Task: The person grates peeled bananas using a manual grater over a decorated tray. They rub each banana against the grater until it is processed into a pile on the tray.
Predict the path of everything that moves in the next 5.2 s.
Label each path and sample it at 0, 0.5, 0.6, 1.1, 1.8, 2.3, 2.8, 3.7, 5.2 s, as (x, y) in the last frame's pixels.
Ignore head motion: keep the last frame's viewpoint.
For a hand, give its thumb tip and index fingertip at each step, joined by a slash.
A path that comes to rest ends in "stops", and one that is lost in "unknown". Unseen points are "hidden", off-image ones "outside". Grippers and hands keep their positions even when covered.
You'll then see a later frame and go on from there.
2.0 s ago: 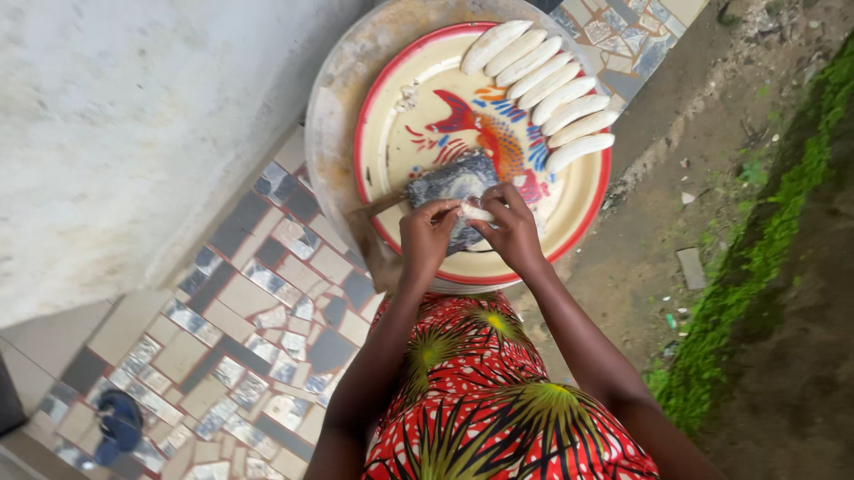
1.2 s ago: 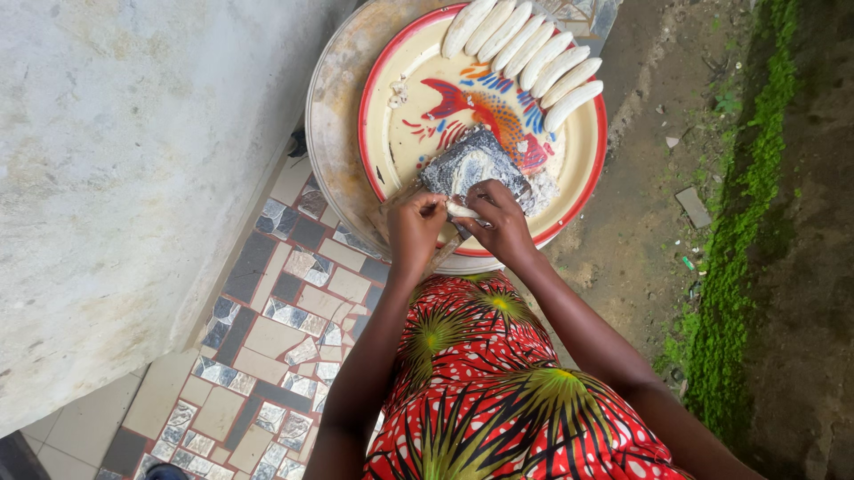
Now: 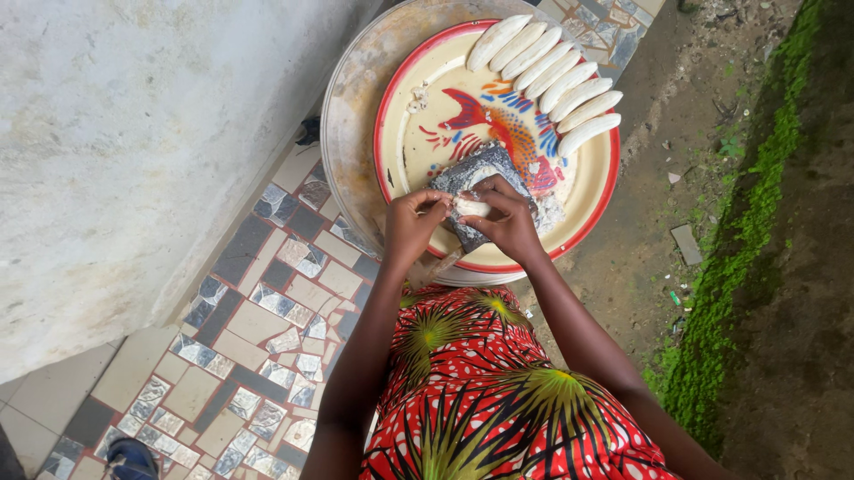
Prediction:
peeled banana: (471, 207) (460, 206) (461, 205) (463, 199) (495, 188) (476, 202) (485, 189) (474, 221) (458, 179)
left hand: (445, 202)/(450, 198) (430, 196)/(438, 194) (431, 197)/(438, 192) (401, 175)/(421, 180) (433, 213)/(403, 158) (468, 250)/(438, 184) (466, 245)/(444, 187) (458, 235)/(446, 189) (457, 257)/(433, 190)
right hand: (462, 222)/(463, 197) (453, 220)/(453, 195) (452, 219)/(453, 193) (454, 214)/(455, 187) (491, 177)/(494, 167) (477, 211)/(474, 197) (485, 197)/(486, 185) (482, 233)/(478, 220) (456, 185)/(466, 175)

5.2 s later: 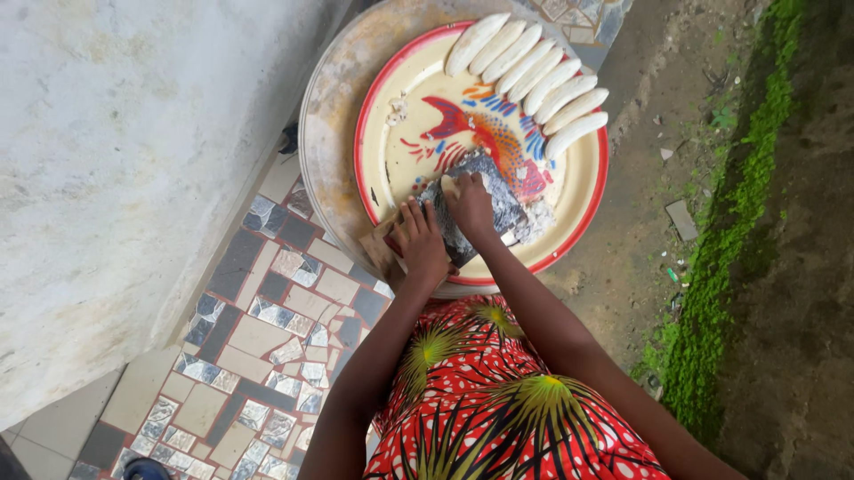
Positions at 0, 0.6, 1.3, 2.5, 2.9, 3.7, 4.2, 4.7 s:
peeled banana: (450, 187) (449, 211) (479, 206) (451, 237) (489, 222) (496, 197) (505, 203) (499, 194)
right hand: (448, 193)/(458, 182) (449, 214)/(458, 204) (474, 209)/(487, 208) (450, 240)/(459, 237) (488, 231)/(496, 225) (499, 201)/(508, 192) (520, 197)/(509, 204) (501, 206)/(510, 189)

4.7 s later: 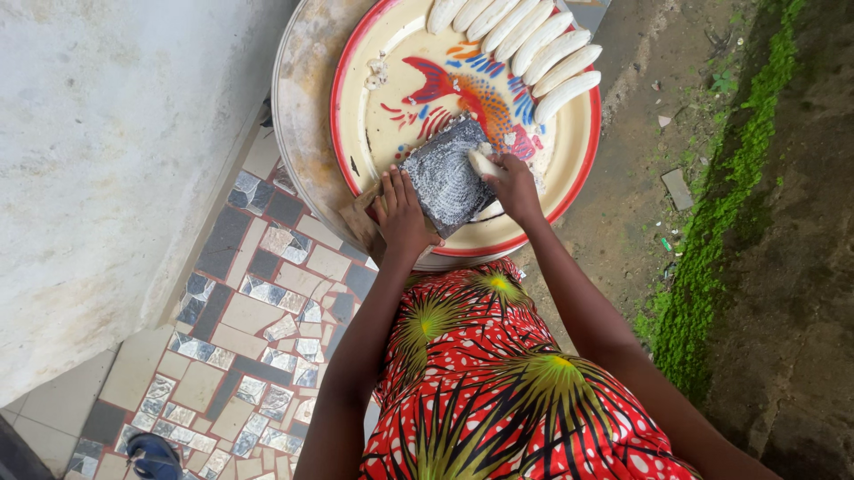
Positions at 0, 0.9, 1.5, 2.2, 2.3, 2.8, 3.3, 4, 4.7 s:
peeled banana: (483, 164) (486, 171) (467, 172) (466, 168) (456, 185) (448, 200) (461, 174) (464, 181) (465, 169)
right hand: (485, 177)/(494, 159) (487, 180)/(498, 167) (464, 180)/(472, 172) (474, 177)/(475, 172) (464, 194)/(464, 187) (458, 205)/(459, 198) (460, 180)/(471, 178) (467, 189)/(475, 184) (465, 176)/(476, 170)

